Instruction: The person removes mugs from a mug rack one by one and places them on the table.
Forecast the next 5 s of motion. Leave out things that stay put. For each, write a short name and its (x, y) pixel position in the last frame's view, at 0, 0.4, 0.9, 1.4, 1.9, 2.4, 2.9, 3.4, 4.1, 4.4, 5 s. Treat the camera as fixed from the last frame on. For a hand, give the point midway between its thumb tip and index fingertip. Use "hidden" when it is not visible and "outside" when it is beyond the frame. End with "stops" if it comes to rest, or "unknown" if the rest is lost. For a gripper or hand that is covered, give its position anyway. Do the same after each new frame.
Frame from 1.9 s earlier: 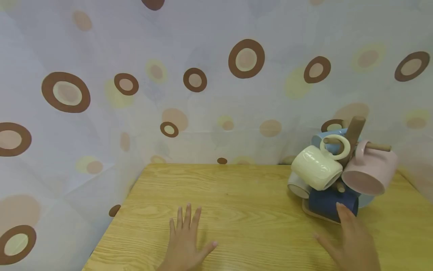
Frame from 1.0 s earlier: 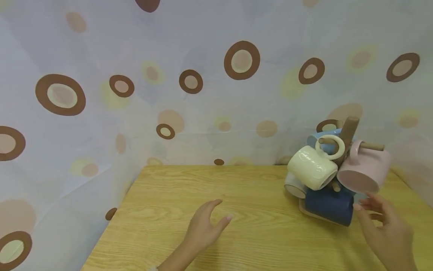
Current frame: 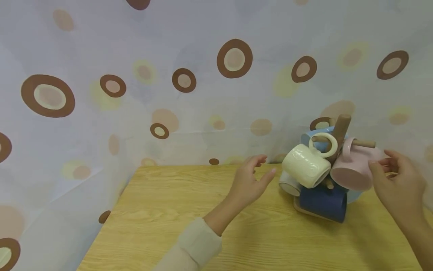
wooden mug rack: (334, 159) (334, 159) (334, 159) (334, 160) (334, 159) (334, 160) (333, 159) (328, 157) stops
pink mug: (356, 166) (356, 166) (356, 166) (356, 166) (353, 168) (354, 169) (353, 167) (350, 162) (347, 162) stops
cream mug with ring handle: (306, 166) (306, 166) (306, 166) (306, 166) (311, 168) (311, 168) (311, 169) (313, 172) (309, 171) (306, 169) (305, 169)
left hand: (274, 162) (292, 149) (307, 135) (322, 138) (320, 139) (319, 140) (320, 141) (320, 143) (317, 142) stops
right hand: (377, 156) (376, 143) (368, 141) (366, 141) (367, 141) (366, 142) (366, 141) (358, 136) (354, 136) stops

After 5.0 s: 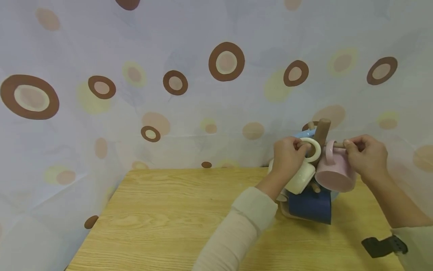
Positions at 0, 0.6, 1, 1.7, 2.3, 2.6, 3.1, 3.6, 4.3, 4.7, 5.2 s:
wooden mug rack: (317, 162) (312, 162) (302, 160) (298, 163) (287, 164) (278, 164) (261, 163) (244, 162) (239, 162) stops
pink mug: (336, 169) (333, 167) (325, 163) (320, 167) (308, 168) (298, 167) (282, 165) (264, 164) (258, 164) stops
cream mug with ring handle: (296, 173) (298, 178) (291, 177) (284, 178) (273, 180) (264, 179) (246, 177) (230, 176) (224, 175) stops
left hand: (307, 147) (308, 150) (298, 148) (292, 149) (281, 150) (271, 150) (253, 148) (236, 146) (230, 145) stops
right hand: (345, 142) (339, 141) (329, 137) (326, 141) (314, 141) (303, 142) (286, 140) (268, 139) (263, 140) stops

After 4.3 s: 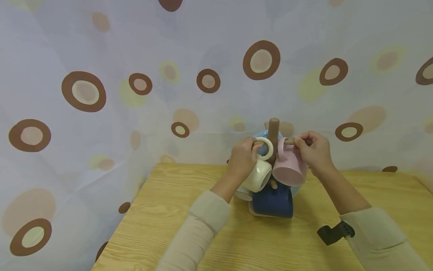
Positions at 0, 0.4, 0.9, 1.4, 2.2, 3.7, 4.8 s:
pink mug: (290, 164) (288, 165) (290, 164) (290, 164) (290, 164) (295, 162) (311, 165)
right hand: (296, 140) (295, 141) (296, 140) (296, 140) (313, 151) (298, 154) (317, 157)

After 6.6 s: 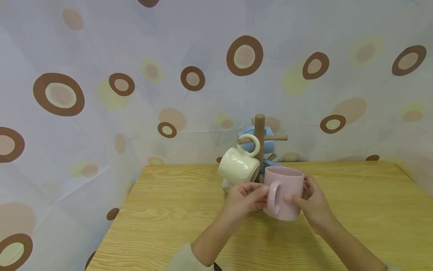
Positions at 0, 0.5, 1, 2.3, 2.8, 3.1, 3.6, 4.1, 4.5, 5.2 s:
pink mug: (283, 193) (279, 196) (273, 200) (259, 212) (248, 209) (237, 212) (220, 214) (206, 211) (199, 206) (186, 198)
left hand: (271, 187) (276, 194) (274, 202) (259, 214) (248, 219) (233, 223) (218, 226) (207, 222) (203, 217) (190, 206)
right hand: (290, 183) (286, 185) (281, 190) (267, 199) (275, 179) (288, 144) (284, 132) (278, 136) stops

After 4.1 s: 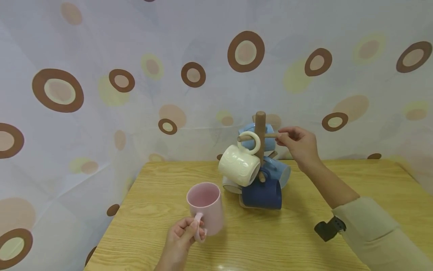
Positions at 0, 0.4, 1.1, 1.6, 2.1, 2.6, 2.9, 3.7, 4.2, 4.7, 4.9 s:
pink mug: (206, 209) (199, 204) (186, 195) (182, 192) (180, 195) stops
left hand: (206, 219) (202, 215) (190, 203) (185, 200) (183, 202) (183, 202) (180, 205) (181, 207) (178, 207) (174, 205) (173, 202)

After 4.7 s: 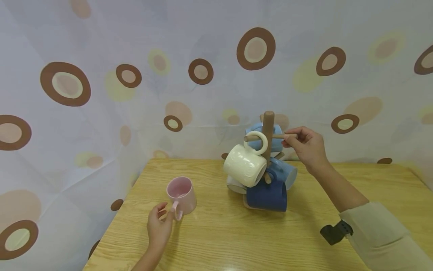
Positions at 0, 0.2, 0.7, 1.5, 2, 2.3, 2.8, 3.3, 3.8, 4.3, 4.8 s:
left hand: (177, 203) (176, 200) (189, 194) (222, 182) (234, 170) (240, 164) (247, 159) stops

